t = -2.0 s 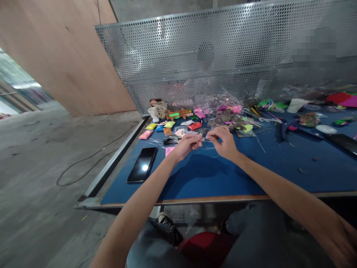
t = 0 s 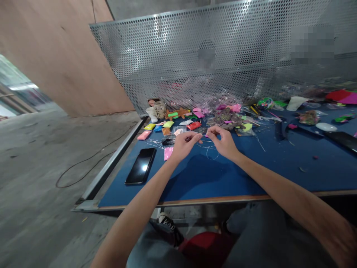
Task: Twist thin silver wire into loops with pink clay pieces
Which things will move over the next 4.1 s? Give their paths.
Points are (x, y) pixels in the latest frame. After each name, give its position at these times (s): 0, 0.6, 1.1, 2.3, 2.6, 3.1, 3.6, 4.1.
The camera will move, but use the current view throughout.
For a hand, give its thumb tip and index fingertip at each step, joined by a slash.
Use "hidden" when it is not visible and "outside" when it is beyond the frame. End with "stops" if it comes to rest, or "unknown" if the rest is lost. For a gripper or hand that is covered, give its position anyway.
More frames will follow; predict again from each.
left hand: (202, 136)/(202, 142) (202, 137)/(200, 132) (202, 139)/(202, 134) (202, 141)/(202, 140) (202, 141)/(202, 139) (202, 139)/(202, 142) (202, 141)/(202, 145) (157, 149)/(148, 138)
right hand: (208, 133)/(208, 137) (209, 131)/(211, 136) (207, 133)/(209, 137) (206, 134)/(210, 139) (206, 134)/(210, 138) (207, 139)/(209, 142) (206, 142)/(208, 145) (209, 134)/(212, 137)

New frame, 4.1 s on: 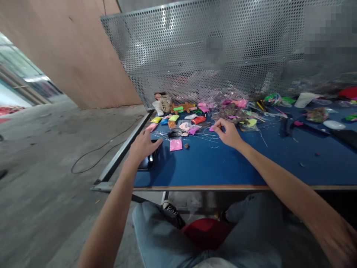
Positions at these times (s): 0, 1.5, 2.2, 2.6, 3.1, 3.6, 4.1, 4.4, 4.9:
thin silver wire with loop: (214, 141) (214, 141) (214, 139) (213, 136) (211, 132) (206, 130) (198, 124) (199, 123) (208, 133)
straight thin silver wire: hidden hidden hidden hidden hidden hidden hidden (213, 124) (228, 117)
purple-pink clay packet: (194, 130) (194, 130) (194, 130) (194, 130) (194, 130) (194, 130) (194, 130) (194, 130) (205, 120)
right hand: (213, 127)/(215, 130) (214, 126)/(214, 129) (214, 125)/(214, 127) (215, 121)/(216, 124) (222, 116)/(215, 121) (220, 117)/(212, 123) (215, 135)/(216, 135) (221, 129)/(220, 131) (240, 114)/(239, 115)

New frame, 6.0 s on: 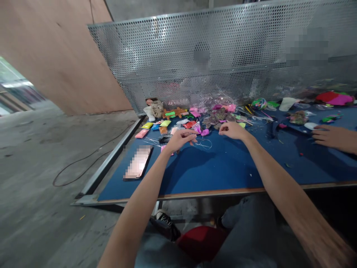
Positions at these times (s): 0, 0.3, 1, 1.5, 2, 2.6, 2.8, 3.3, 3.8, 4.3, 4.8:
straight thin silver wire: (223, 122) (232, 100) (208, 120) (206, 128) (206, 131) (205, 131) (205, 131) (206, 129) (208, 126) (215, 116) (221, 112)
right hand: (220, 133)/(221, 134) (219, 127)/(221, 128) (201, 134)/(201, 135) (201, 136)/(201, 137) stops

